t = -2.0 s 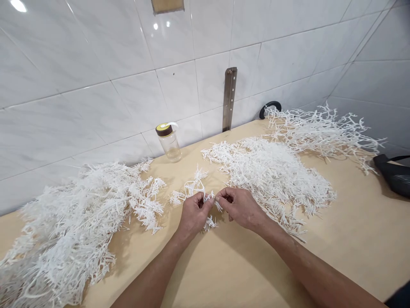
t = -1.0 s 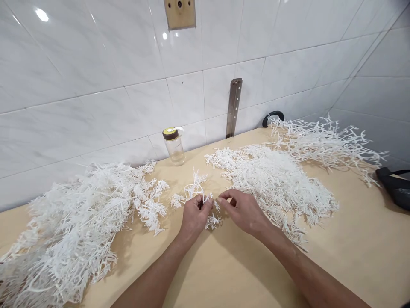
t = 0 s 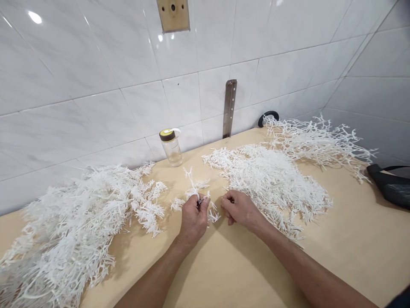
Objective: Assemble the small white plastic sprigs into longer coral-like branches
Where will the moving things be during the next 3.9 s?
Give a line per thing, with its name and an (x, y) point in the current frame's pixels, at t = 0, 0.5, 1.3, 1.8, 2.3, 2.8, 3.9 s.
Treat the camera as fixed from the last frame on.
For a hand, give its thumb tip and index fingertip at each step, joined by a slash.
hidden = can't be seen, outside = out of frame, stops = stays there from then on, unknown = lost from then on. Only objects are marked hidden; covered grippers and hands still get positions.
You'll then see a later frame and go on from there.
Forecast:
left hand: (209, 199)/(208, 205) (209, 197)/(207, 205) (214, 201)/(213, 209) (214, 200)/(213, 204) (205, 191)/(210, 194) (208, 193)/(212, 197) (202, 189)/(205, 197)
right hand: (222, 203)/(223, 207) (248, 184)/(245, 183) (221, 205)/(218, 213) (229, 197)/(227, 201) (258, 174)/(258, 172) (222, 197)/(222, 197) (216, 194)/(219, 204)

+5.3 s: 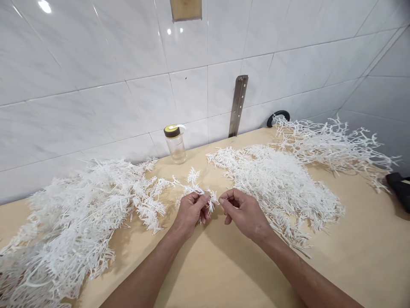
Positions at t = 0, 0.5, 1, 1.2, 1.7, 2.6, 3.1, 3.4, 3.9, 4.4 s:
left hand: (212, 192)/(211, 206) (212, 194)/(210, 200) (214, 196)/(215, 190) (216, 197)/(217, 193) (214, 196)/(215, 198) (212, 195)/(207, 201) (216, 196)/(209, 194) (221, 206)/(216, 204) (220, 202)/(215, 206) (221, 203)/(217, 209)
right hand: (220, 199)/(221, 203) (220, 202)/(220, 202) (220, 198)/(217, 195) (219, 203)/(211, 193) (221, 201)/(220, 206) (221, 201)/(222, 205) (224, 198)/(223, 202) (224, 199)/(223, 205) (226, 200)/(223, 200) (223, 202)/(218, 203)

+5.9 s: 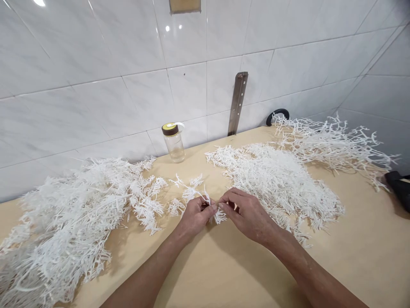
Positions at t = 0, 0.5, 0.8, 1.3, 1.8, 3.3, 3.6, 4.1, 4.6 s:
left hand: (221, 205)/(217, 210) (224, 206)/(221, 213) (223, 206)/(218, 212) (221, 202)/(217, 209) (222, 204)/(214, 213) (213, 201)/(214, 205) (216, 201)/(216, 206) stops
right hand: (223, 203)/(220, 208) (223, 206)/(225, 211) (223, 205)/(219, 209) (223, 204)/(221, 208) (222, 204)/(219, 208) (223, 199)/(219, 194) (220, 202)/(217, 205) (224, 204)/(220, 205) (226, 204)/(220, 203)

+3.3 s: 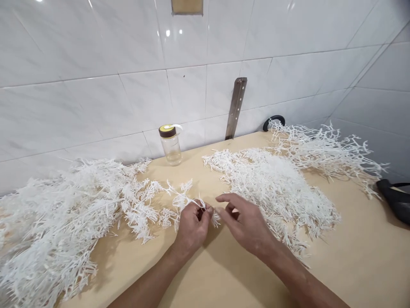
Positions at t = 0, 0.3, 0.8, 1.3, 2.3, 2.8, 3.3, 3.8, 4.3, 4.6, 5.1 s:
white plastic branch with tufted sprigs: (192, 201) (193, 201) (195, 200) (197, 201) (198, 200) (195, 197) (195, 195) (197, 200) (200, 199) stops
left hand: (211, 208)/(211, 212) (213, 208)/(213, 214) (215, 207)/(214, 211) (216, 209)/(215, 211) (215, 209)/(213, 217) (212, 204)/(211, 212) (213, 201)/(213, 208) (217, 207)/(218, 214) stops
right hand: (221, 206)/(217, 200) (218, 209)/(214, 212) (222, 211)/(217, 212) (224, 211)/(218, 210) (223, 214)/(222, 215) (229, 206)/(229, 210) (233, 202)/(227, 201) (219, 211)/(219, 217) (222, 210)/(223, 216) (223, 209)/(226, 220) (221, 211)/(218, 211)

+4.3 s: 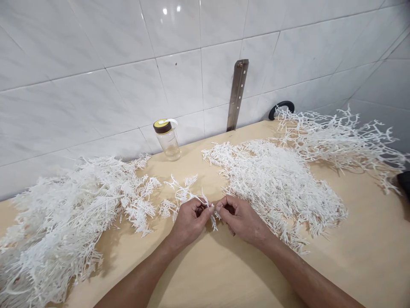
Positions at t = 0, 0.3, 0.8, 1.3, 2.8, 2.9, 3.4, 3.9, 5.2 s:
left hand: (213, 207)/(211, 210) (212, 205)/(208, 215) (211, 206)/(210, 212) (210, 204)/(208, 212) (205, 204)/(204, 213) (205, 204)/(204, 213) (207, 205)/(207, 213) (207, 207)/(207, 213) (209, 210)/(209, 219)
right hand: (217, 207)/(218, 213) (218, 206)/(221, 217) (215, 208)/(213, 208) (213, 209)/(211, 211) (240, 193)/(242, 194) (242, 192)/(242, 193) (213, 214)/(209, 212) (213, 214)/(210, 216) (215, 211)/(214, 211)

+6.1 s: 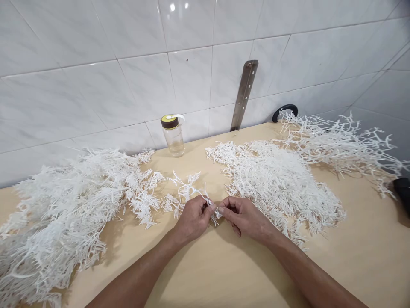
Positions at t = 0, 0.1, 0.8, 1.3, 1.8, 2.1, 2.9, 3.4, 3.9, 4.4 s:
left hand: (215, 204)/(212, 215) (215, 204)/(210, 216) (215, 205)/(213, 215) (213, 209)/(212, 218) (211, 200)/(207, 213) (211, 201)/(207, 212) (214, 206)/(214, 215) (210, 210)/(208, 216) (212, 204)/(210, 211) (212, 203)/(211, 207)
right hand: (219, 207)/(220, 215) (218, 208)/(221, 215) (221, 208)/(219, 212) (226, 205)/(228, 208) (239, 193)/(234, 191) (219, 206)/(215, 205) (220, 208)/(218, 211) (223, 213)/(220, 218) (231, 199)/(231, 202) (237, 196)/(235, 196)

